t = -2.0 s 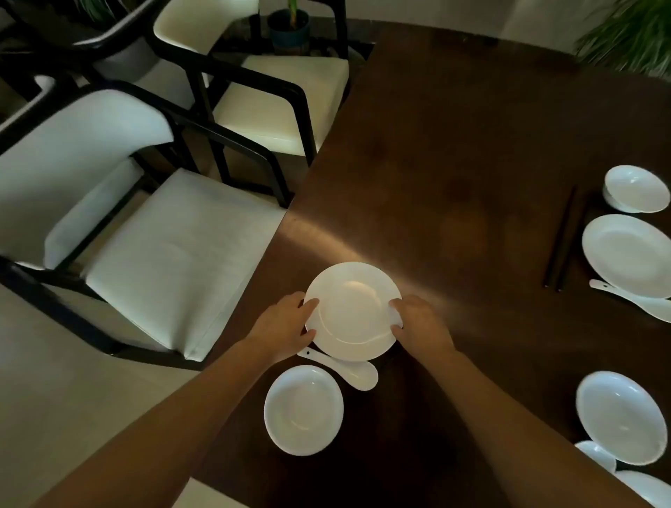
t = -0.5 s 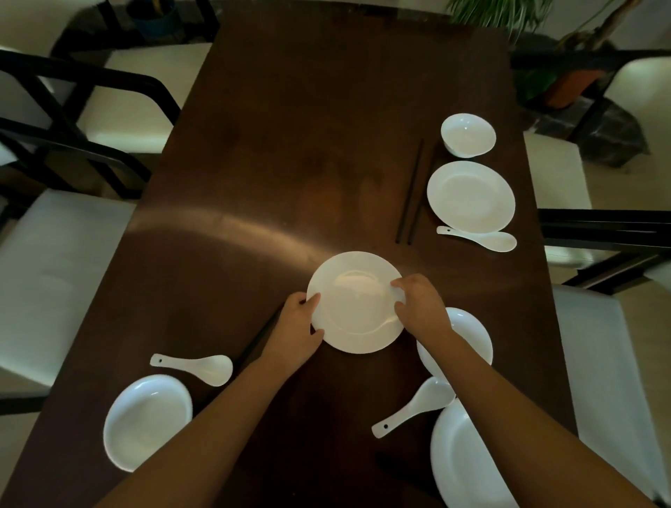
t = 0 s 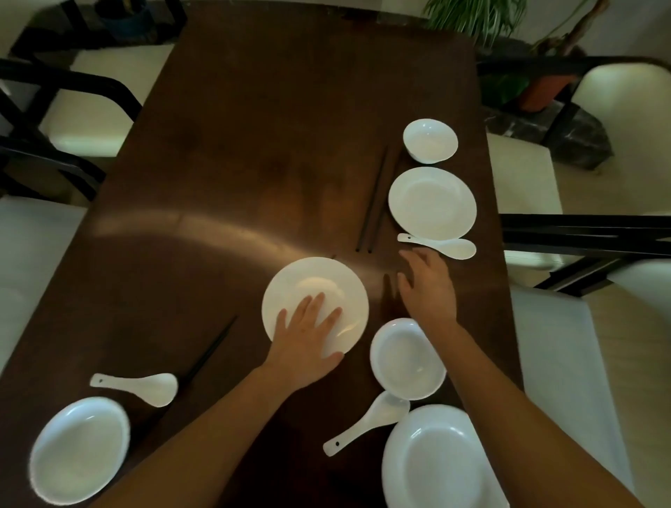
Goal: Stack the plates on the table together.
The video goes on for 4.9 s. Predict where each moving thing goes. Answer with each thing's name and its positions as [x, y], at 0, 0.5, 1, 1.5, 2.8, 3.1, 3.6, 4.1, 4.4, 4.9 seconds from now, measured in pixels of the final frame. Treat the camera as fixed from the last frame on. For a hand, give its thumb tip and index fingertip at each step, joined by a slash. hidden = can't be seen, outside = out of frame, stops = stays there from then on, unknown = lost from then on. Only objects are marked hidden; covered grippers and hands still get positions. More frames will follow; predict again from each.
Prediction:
white plate: [315, 306] [323, 288] [323, 288] [323, 288] hidden hidden hidden hidden hidden hidden
white plate: [432, 203] [432, 203] [435, 203] [386, 240] [320, 289] [301, 321] [276, 404] [270, 415] stops
left hand: [340, 349]/[339, 304] [348, 327]/[342, 284] [349, 326]/[342, 282] [315, 273]/[317, 267] [281, 316]/[273, 305] [261, 361]/[255, 348] [235, 449]/[229, 436] [262, 483]/[274, 455] [258, 480]/[274, 456] [257, 485]/[272, 460]
right hand: [403, 271]/[404, 250] [461, 224]/[471, 220] [470, 223]/[473, 212] [430, 251]/[430, 235] [362, 286]/[361, 265] [343, 310]/[336, 294] [326, 380]/[323, 354] outside/[446, 504] outside outside

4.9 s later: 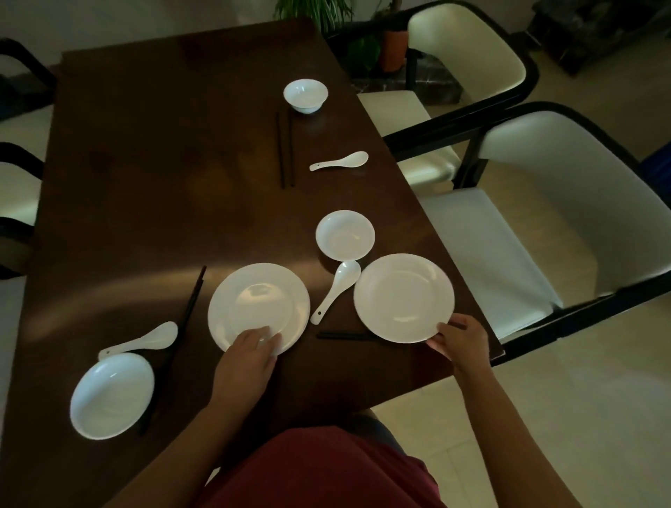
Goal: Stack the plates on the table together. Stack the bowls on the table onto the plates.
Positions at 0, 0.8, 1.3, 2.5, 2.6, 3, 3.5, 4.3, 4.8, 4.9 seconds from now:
white plate: [404, 297] [265, 307] [260, 310] stops
white bowl: [112, 395] [112, 395] [112, 395] [120, 392] [123, 392] [129, 361] [252, 302] stops
white bowl: [345, 236] [345, 236] [345, 236] [345, 236] [345, 236] [345, 236] [345, 236] [347, 236] [349, 220] [322, 220]
left hand: [270, 364]/[274, 341] [219, 340]/[216, 335] [222, 345]/[215, 343] [129, 440]/[90, 406] [127, 436]/[92, 409] [130, 398]/[99, 369] [238, 334]/[225, 301] [243, 341]/[248, 327] [246, 344]/[250, 326] [249, 341]/[250, 319]
right hand: [439, 328]/[447, 318] [308, 308]/[306, 299] [303, 309]/[307, 306] [142, 389]/[123, 370] [142, 389]/[129, 368] [156, 358]/[148, 328] [274, 312]/[270, 288] [370, 240]/[384, 233] [366, 232]/[367, 223] [348, 228]/[346, 217]

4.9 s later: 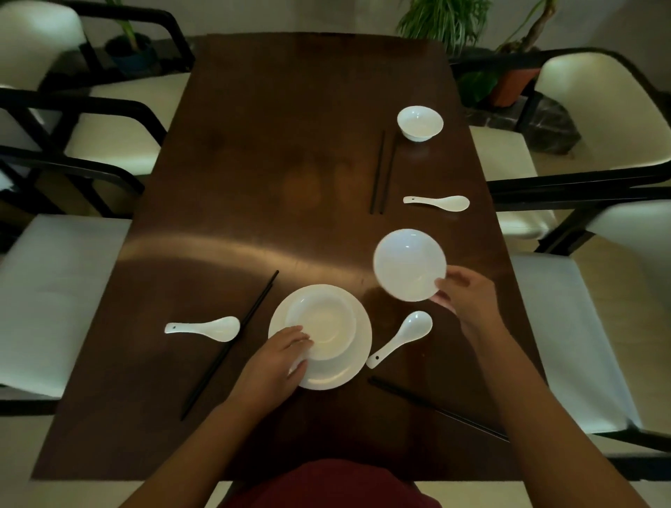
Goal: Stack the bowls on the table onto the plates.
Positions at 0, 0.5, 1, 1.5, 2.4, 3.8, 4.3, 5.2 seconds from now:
white bowl: [410, 265] [319, 314] [323, 324] [322, 326] [322, 326] [322, 326] hidden hidden
white bowl: [419, 123] [419, 123] [419, 123] [419, 123] [423, 119] [342, 259] [324, 322] [321, 325]
left hand: [303, 366]/[310, 344] [278, 313]/[286, 317] [289, 330]/[289, 321] [313, 254]/[314, 236] [409, 107]/[405, 96] [319, 293]/[312, 256] [302, 353]/[296, 319] [286, 333]/[284, 303]
right hand: [436, 283]/[436, 270] [353, 317]/[350, 302] [354, 324]/[354, 303] [396, 271]/[393, 260] [441, 117]/[444, 106] [369, 276]/[372, 252] [350, 337]/[352, 306] [354, 325]/[359, 307]

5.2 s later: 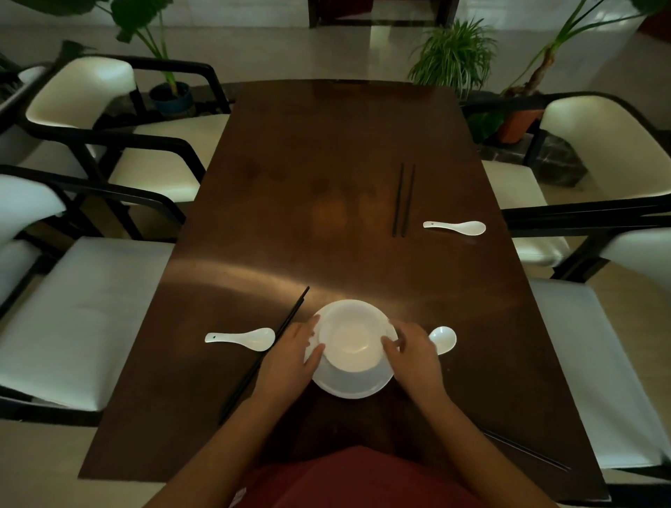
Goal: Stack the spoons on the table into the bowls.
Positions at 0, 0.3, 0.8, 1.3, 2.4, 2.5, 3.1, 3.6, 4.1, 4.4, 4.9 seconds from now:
white ceramic spoon: [243, 338] [243, 338] [252, 333] [337, 289] [414, 254] [419, 246] [424, 206] [421, 205] [422, 214] [424, 222] [395, 246]
white ceramic spoon: [439, 341] [439, 341] [433, 343] [383, 281] [429, 234] [436, 223] [436, 189] [435, 186] [440, 191] [446, 196] [409, 234]
white ceramic spoon: [458, 227] [458, 227] [458, 227] [458, 227] [458, 227] [458, 227] [457, 227] [429, 220] [411, 233] [418, 240] [388, 256]
left hand: [321, 341]/[319, 314] [256, 337]/[258, 314] [242, 332]/[240, 340] [332, 285]/[337, 278] [389, 284]/[395, 280] [394, 274]/[398, 271] [393, 244]/[397, 243] [391, 244]/[394, 243] [397, 250]/[408, 248] [399, 252]/[405, 255] [366, 277]/[363, 259]
right hand: [385, 336]/[388, 320] [445, 337]/[460, 319] [457, 347]/[453, 340] [389, 275]/[389, 268] [423, 252]/[426, 245] [427, 243]/[430, 240] [480, 232]/[483, 231] [444, 199]/[446, 194] [431, 208]/[434, 204] [433, 217]/[437, 210] [416, 246]/[416, 233]

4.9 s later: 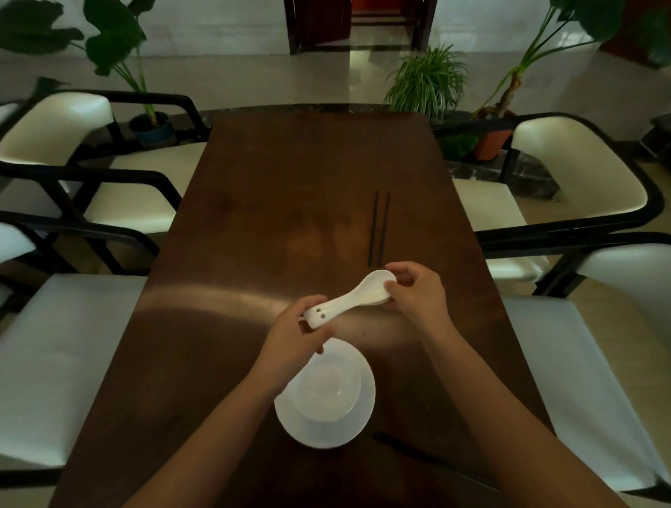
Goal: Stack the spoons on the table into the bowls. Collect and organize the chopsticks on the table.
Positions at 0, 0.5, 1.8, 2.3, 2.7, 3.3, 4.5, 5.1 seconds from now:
white ceramic spoon: [351, 299] [306, 372] hidden hidden hidden hidden hidden hidden
white ceramic spoon: [352, 299] [306, 372] hidden hidden hidden hidden hidden hidden
white ceramic spoon: [355, 296] [306, 372] [315, 387] stops
pair of black chopsticks: hidden hidden [241, 393] [235, 401] [235, 408] [237, 400] [321, 296] [330, 318]
pair of black chopsticks: [446, 465] [446, 465] [449, 485] [457, 485] [466, 482] [471, 479] [362, 372] [331, 350]
left hand: [331, 324]/[328, 304] [270, 377]/[276, 361] [240, 409]/[231, 393] [233, 410]/[227, 405] [234, 414]/[228, 409] [228, 410]/[229, 410] [339, 316]/[349, 308] [332, 311]/[342, 300]
right hand: [383, 285]/[382, 272] [346, 364]/[339, 352] [418, 463]/[419, 432] [431, 456]/[429, 448] [439, 456]/[434, 444] [447, 438]/[439, 426] [375, 331]/[382, 330] [361, 362]/[354, 351]

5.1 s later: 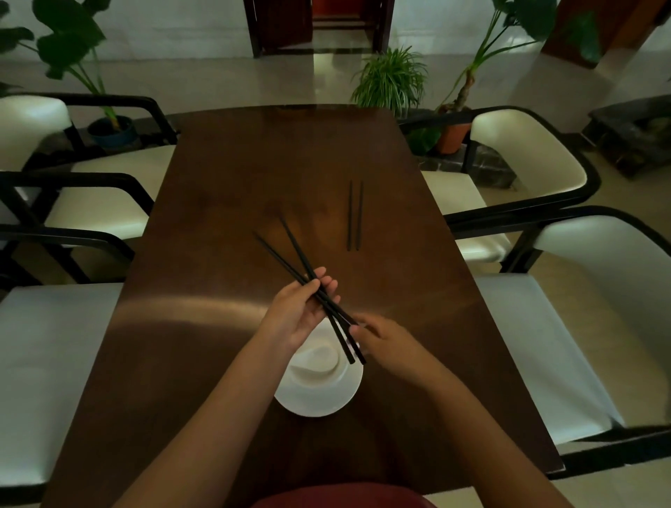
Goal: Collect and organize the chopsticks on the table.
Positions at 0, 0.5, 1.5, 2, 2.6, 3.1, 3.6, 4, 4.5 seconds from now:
pair of black chopsticks: [318, 290] [324, 267] [305, 241] [317, 245] [324, 264] [315, 219] [304, 166] [306, 184] [300, 186]
pair of black chopsticks: [325, 297] [327, 268] [308, 242] [318, 245] [327, 264] [317, 219] [306, 166] [308, 184] [302, 186]
pair of black chopsticks: [354, 216] [354, 216] [344, 223] [320, 244] [329, 263] [319, 219] [308, 166] [311, 184] [305, 186]
left hand: [319, 282]/[328, 271] [323, 259]/[330, 249] [310, 244]/[311, 237] [320, 242]/[325, 240] [332, 257]/[344, 255] [284, 247]/[317, 250] [263, 250]/[293, 234] [270, 252]/[278, 243] [262, 254]/[291, 243]
right hand: [350, 324]/[342, 317] [330, 287]/[325, 300] [344, 240]/[349, 242] [330, 257]/[330, 252] [315, 225]/[314, 234] [310, 176]/[308, 182] [285, 151]/[283, 145] [288, 161]/[290, 170] [281, 146]/[271, 155]

